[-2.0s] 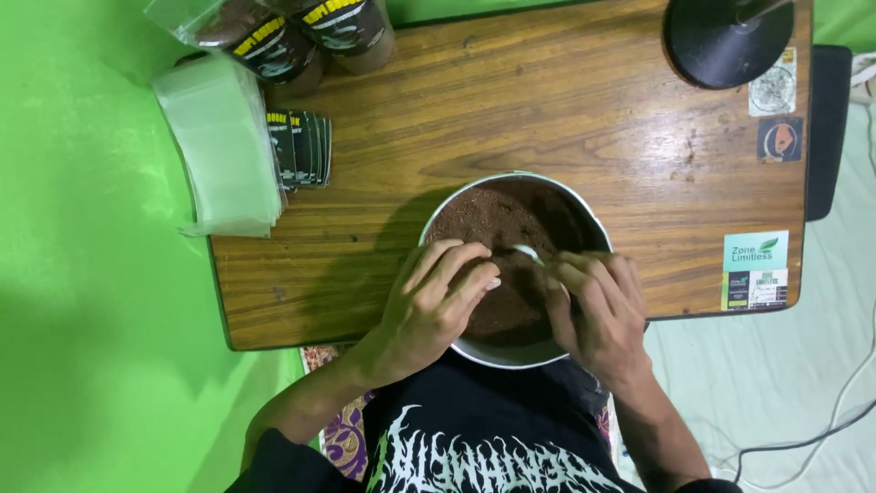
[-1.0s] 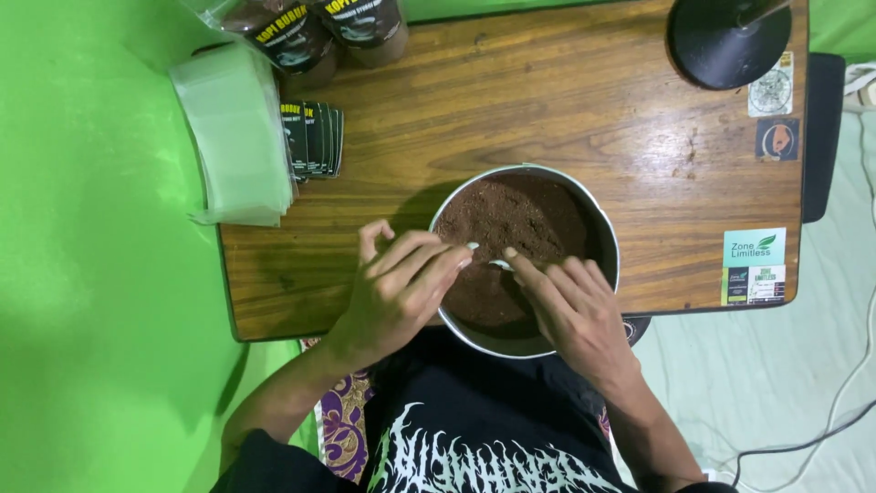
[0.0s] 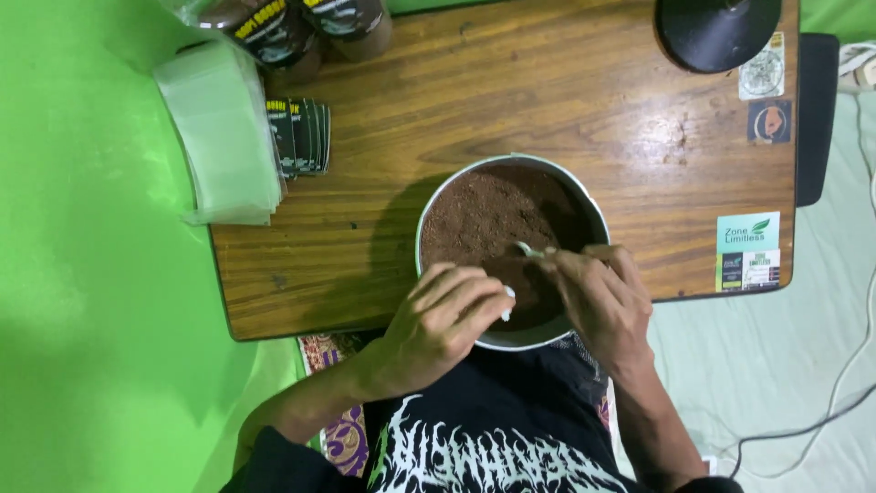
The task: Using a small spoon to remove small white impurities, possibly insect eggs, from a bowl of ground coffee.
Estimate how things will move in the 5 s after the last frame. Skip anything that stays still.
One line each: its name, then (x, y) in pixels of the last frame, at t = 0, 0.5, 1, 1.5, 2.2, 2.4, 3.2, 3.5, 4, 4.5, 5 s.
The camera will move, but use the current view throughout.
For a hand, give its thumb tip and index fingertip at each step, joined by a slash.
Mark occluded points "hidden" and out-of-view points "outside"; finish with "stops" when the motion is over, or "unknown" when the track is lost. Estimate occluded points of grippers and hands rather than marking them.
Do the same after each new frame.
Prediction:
small white plastic spoon: (508, 300) hidden hidden hidden hidden (502, 209) (519, 205) (485, 209) (476, 230) (457, 221) (482, 257)
small white plastic spoon: (531, 252) (540, 264) (539, 274) (545, 250) (554, 248) (552, 237) (543, 206) (559, 193) (532, 246) (480, 268) (548, 254)
left hand: (500, 301)/(510, 302) (503, 308)/(514, 307) (493, 288)/(505, 284) (488, 258)/(502, 258) (484, 240)/(503, 231) (487, 225)/(495, 228) (499, 222)/(504, 222) (478, 227)/(488, 221) (465, 241)/(480, 222) (452, 243)/(462, 235) (486, 275)/(494, 268)
right hand: (561, 261)/(556, 259) (562, 277)/(551, 273) (574, 292)/(568, 284) (577, 262)/(568, 251) (587, 266)/(581, 257) (579, 251)/(572, 241) (558, 219)/(555, 210) (578, 220)/(579, 215) (556, 283)/(563, 292) (505, 301)/(510, 311) (564, 280)/(570, 294)

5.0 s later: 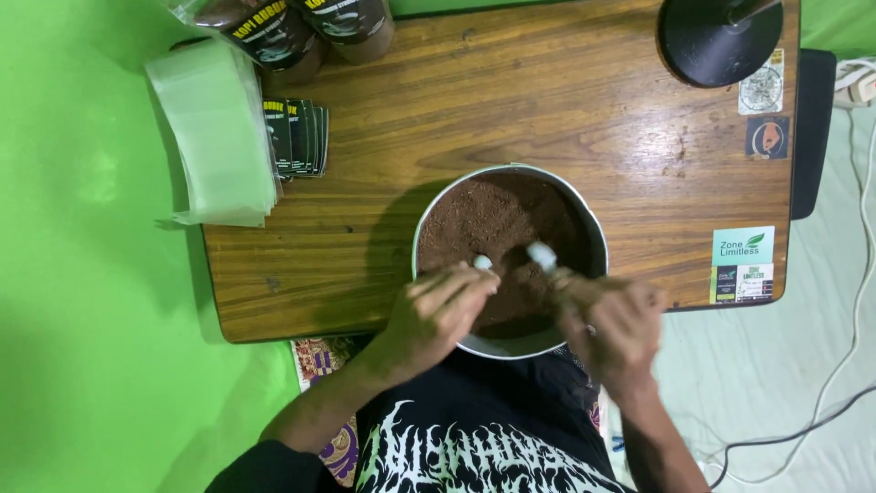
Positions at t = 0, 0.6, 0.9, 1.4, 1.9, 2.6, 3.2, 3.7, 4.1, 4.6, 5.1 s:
small white plastic spoon: (482, 264) (504, 257) (510, 260) (493, 285) (450, 261) (468, 267) (472, 232) (519, 288) (501, 282) (482, 267) (483, 271)
small white plastic spoon: (547, 263) (534, 300) (538, 302) (552, 272) (489, 278) (527, 232) (540, 257) (575, 249) (574, 270) (534, 271) (551, 267)
left hand: (485, 283)/(494, 276) (496, 270)/(500, 258) (502, 279)/(504, 267) (491, 308)/(504, 306) (446, 286)/(456, 281) (467, 294)/(479, 292) (478, 254)/(484, 251) (523, 304)/(530, 305) (503, 296)/(512, 299) (473, 285)/(484, 278) (457, 276)/(465, 273)
right hand: (563, 289)/(569, 303) (538, 341)/(549, 339) (536, 339)/(547, 336) (562, 298)/(566, 302) (508, 308)/(521, 331) (551, 257)/(555, 273) (571, 287)/(568, 293) (587, 272)/(587, 268) (593, 292)/(590, 279) (555, 290)/(554, 281) (577, 281)/(579, 274)

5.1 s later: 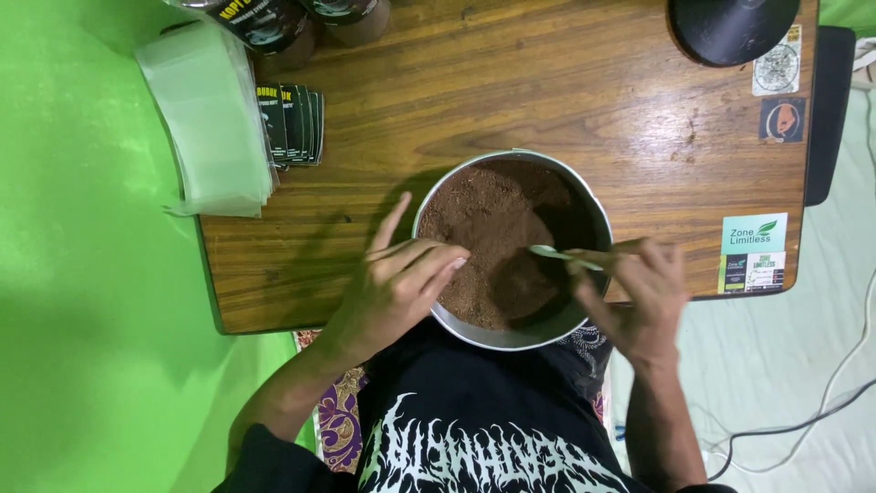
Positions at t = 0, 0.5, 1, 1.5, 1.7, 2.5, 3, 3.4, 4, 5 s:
small white plastic spoon: (486, 259) (487, 264) (488, 269) (511, 276) (463, 274) (484, 252) (496, 253) (458, 277) (484, 276) (462, 272)
small white plastic spoon: (557, 255) (562, 290) (531, 234) (553, 240) (568, 278) (542, 261) (572, 245) (566, 285) (540, 291) (543, 283)
left hand: (459, 264)/(467, 261) (469, 297)/(476, 295) (491, 283)/(501, 280) (511, 299)/(522, 300) (461, 290)/(471, 289) (480, 265)/(488, 260) (497, 271)/(500, 272) (449, 292)/(459, 291) (479, 290)/(487, 287) (442, 292)/(460, 285)
right hand: (584, 270)/(586, 262) (586, 310)/(591, 310) (547, 246)/(562, 254) (576, 259)/(581, 255) (588, 297)/(593, 292) (566, 268)/(577, 272) (607, 263)/(611, 271) (588, 304)/(594, 299) (560, 301)/(577, 313) (557, 292)/(561, 291)

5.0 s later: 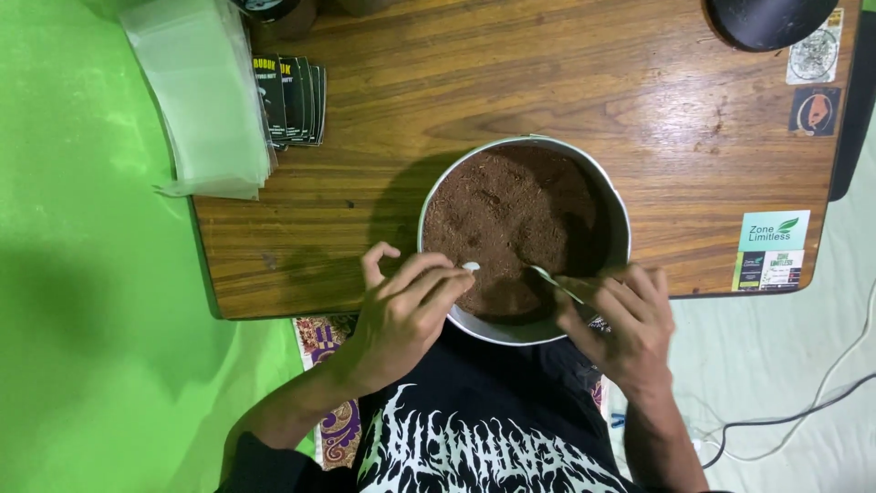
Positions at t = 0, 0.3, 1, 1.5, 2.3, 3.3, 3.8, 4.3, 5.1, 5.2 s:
small white plastic spoon: (469, 268) (472, 259) (479, 236) (517, 270) (460, 249) (516, 279) (479, 240) (470, 254) (510, 254) (503, 283)
small white plastic spoon: (553, 282) (535, 257) (574, 234) (554, 229) (582, 260) (583, 260) (552, 301) (584, 260) (575, 288) (548, 308)
left hand: (448, 288)/(467, 283) (493, 260)/(501, 254) (467, 255)/(473, 252) (509, 294)/(518, 298) (457, 264)/(459, 264) (509, 301)/(521, 300) (470, 251)/(477, 250) (463, 268)/(467, 268) (509, 279)/(512, 280) (500, 312)/(507, 305)
right hand: (568, 292)/(572, 290) (558, 265)/(569, 275) (597, 250)/(606, 243) (578, 245)/(590, 254) (600, 275)/(609, 272) (605, 276)/(614, 274) (572, 316)/(591, 322) (605, 271)/(616, 276) (603, 307)/(609, 304) (557, 333)/(573, 325)

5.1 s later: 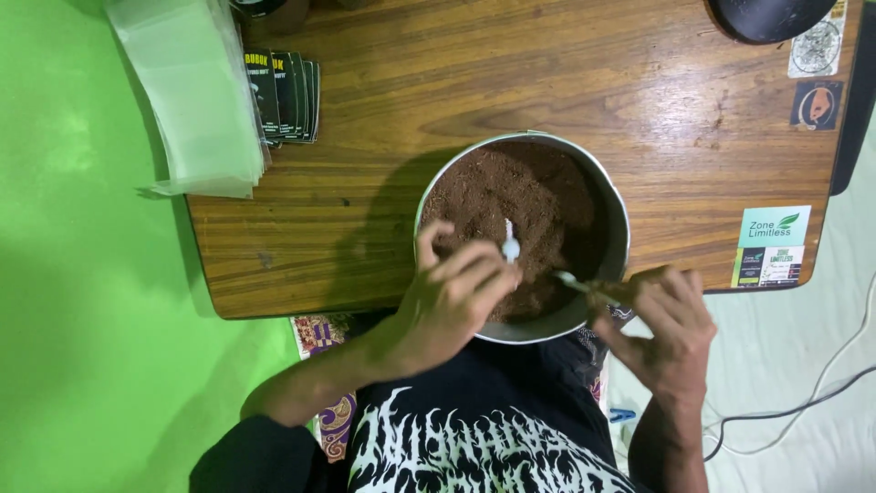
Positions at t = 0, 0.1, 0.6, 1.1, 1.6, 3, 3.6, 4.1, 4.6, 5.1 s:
small white plastic spoon: (511, 252) (503, 281) (465, 192) (468, 288) (494, 303) (562, 261) hidden hidden (460, 258) (482, 272)
small white plastic spoon: (576, 285) (549, 305) (592, 209) (544, 307) (553, 261) (574, 276) (560, 280) (493, 290) (496, 313) (495, 304)
left hand: (509, 277)/(513, 278) (500, 310)/(508, 303) (454, 211)/(461, 213) (469, 301)/(474, 304) (486, 311)/(491, 314) (545, 268)/(552, 267) (478, 302)/(477, 305) (448, 280)/(461, 282) (453, 260)/(457, 256) (484, 270)/(487, 260)
right hand: (604, 304)/(611, 302) (558, 331)/(575, 322) (609, 224)/(610, 222) (551, 310)/(566, 320) (578, 271)/(599, 274) (597, 287)/(605, 288) (589, 294)/(603, 299) (517, 298)/(533, 303) (499, 310)/(506, 308) (497, 299)/(503, 285)

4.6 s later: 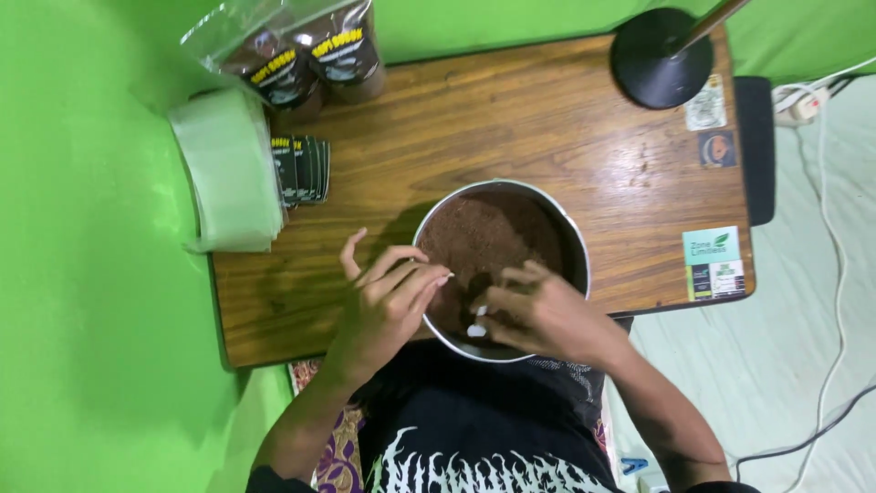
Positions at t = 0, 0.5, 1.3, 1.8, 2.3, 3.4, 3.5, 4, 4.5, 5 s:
small white plastic spoon: (446, 277) (465, 285) (441, 264) (446, 259) (465, 292) (485, 285) (487, 301) (454, 242) (453, 245) (463, 240)
small white plastic spoon: (480, 322) (480, 318) (460, 314) (466, 273) (520, 256) (506, 334) (521, 298) (537, 253) (526, 261) (525, 259)
left hand: (441, 279)/(443, 274) (467, 282)/(468, 275) (441, 265)/(443, 263) (446, 257)/(446, 253) (469, 286)/(468, 281) (477, 283)/(480, 274) (482, 300)/(482, 289) (440, 254)/(444, 249) (447, 253)/(448, 249) (461, 249)/(464, 244)
right hand: (483, 320)/(488, 316) (482, 314)/(485, 300) (474, 321)/(482, 317) (480, 278)/(484, 270) (533, 267)/(542, 257) (513, 342)/(522, 335) (527, 305)/(539, 298) (548, 257)/(558, 252) (536, 266)/(554, 273) (540, 267)/(551, 273)

